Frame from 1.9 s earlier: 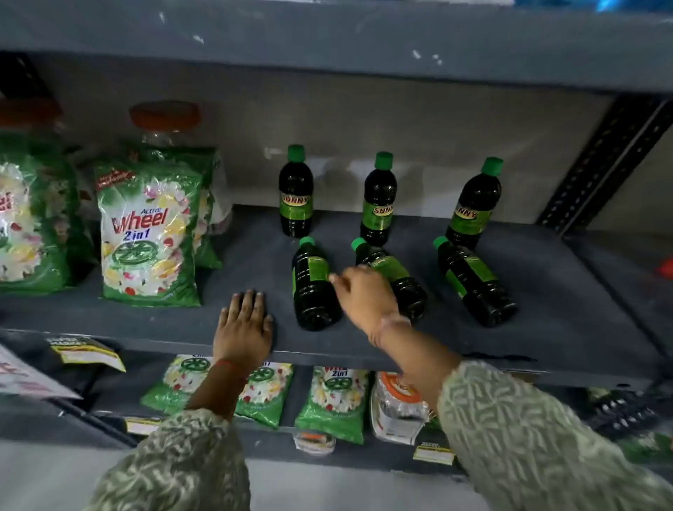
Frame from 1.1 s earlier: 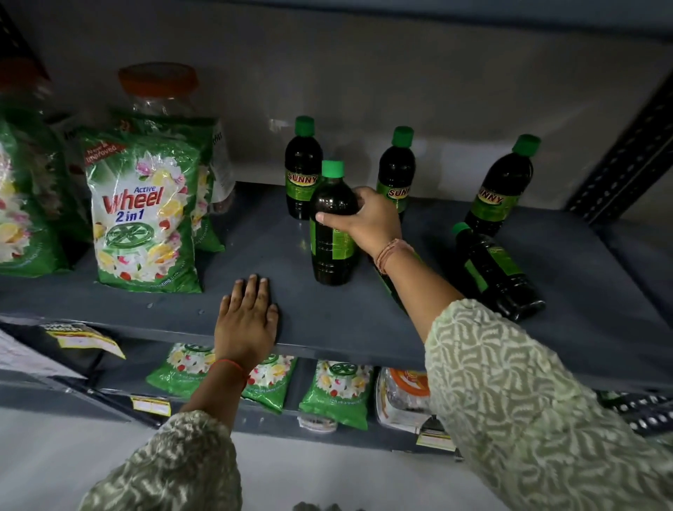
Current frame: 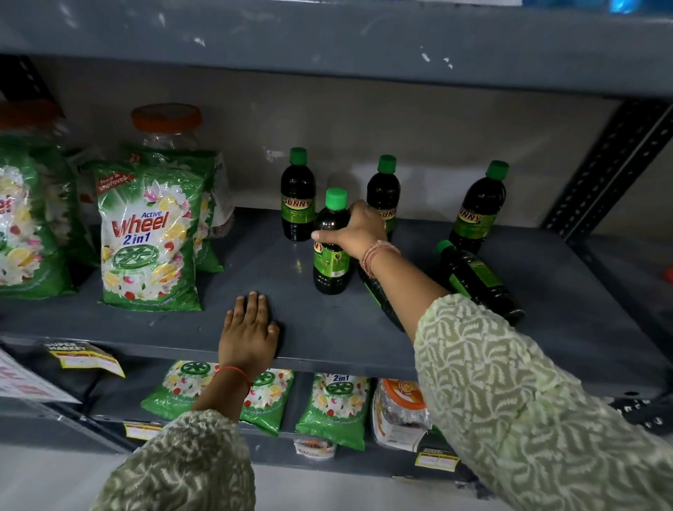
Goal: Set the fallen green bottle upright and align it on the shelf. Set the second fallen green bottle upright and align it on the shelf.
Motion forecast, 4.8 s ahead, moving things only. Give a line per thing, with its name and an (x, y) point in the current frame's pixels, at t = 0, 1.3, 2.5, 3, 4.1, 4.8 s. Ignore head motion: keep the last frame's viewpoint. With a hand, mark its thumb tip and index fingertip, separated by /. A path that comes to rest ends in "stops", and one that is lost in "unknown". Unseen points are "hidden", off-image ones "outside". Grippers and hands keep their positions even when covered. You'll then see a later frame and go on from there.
dark Sunny bottle with green cap: (332, 245) (335, 299) stops
dark Sunny bottle with green cap: (377, 292) (377, 292) (396, 249) (399, 253) (398, 277) (393, 301)
left hand: (272, 320)/(260, 291) (276, 314)/(263, 290) (285, 312)/(275, 285) stops
right hand: (310, 233)/(342, 215) (329, 291)/(343, 250) (378, 226)/(407, 219) (390, 244)/(399, 221) (385, 277)/(395, 246) (448, 226)/(464, 227)

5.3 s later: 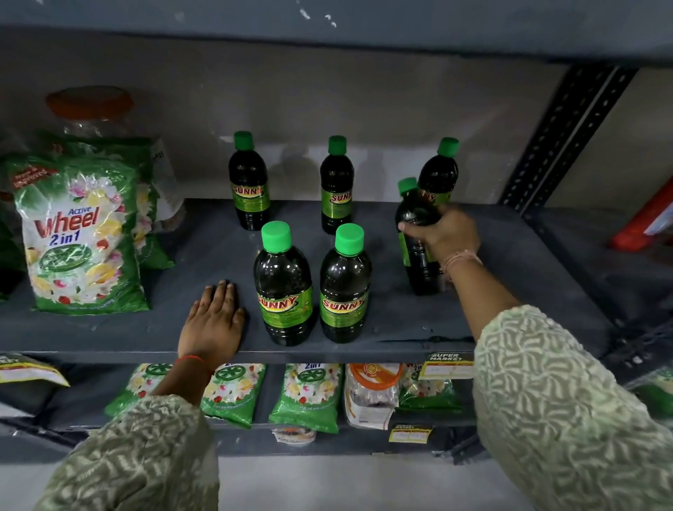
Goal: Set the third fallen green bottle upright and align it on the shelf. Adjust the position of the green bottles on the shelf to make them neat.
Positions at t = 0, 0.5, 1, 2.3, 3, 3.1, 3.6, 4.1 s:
dark Sunny bottle with green cap: (345, 286) (345, 286) (345, 286) (345, 286) (345, 286) (345, 286) (342, 289) (366, 295)
dark Sunny bottle with green cap: (420, 238) (412, 238) (411, 239) (408, 244) (413, 299) (411, 294) (413, 288) (503, 291)
left hand: (240, 306)/(228, 280) (239, 306)/(229, 279) (239, 306)/(228, 279) (240, 306)/(229, 279) (222, 304)/(216, 302) (265, 347)/(258, 348) (369, 332)/(317, 319) (384, 339)/(336, 318)
right hand: (394, 225)/(421, 220) (393, 229)/(435, 209) (385, 205)/(416, 202) (394, 234)/(405, 212) (393, 315)/(416, 253) (391, 340)/(424, 280) (385, 339)/(422, 300) (459, 339)/(495, 307)

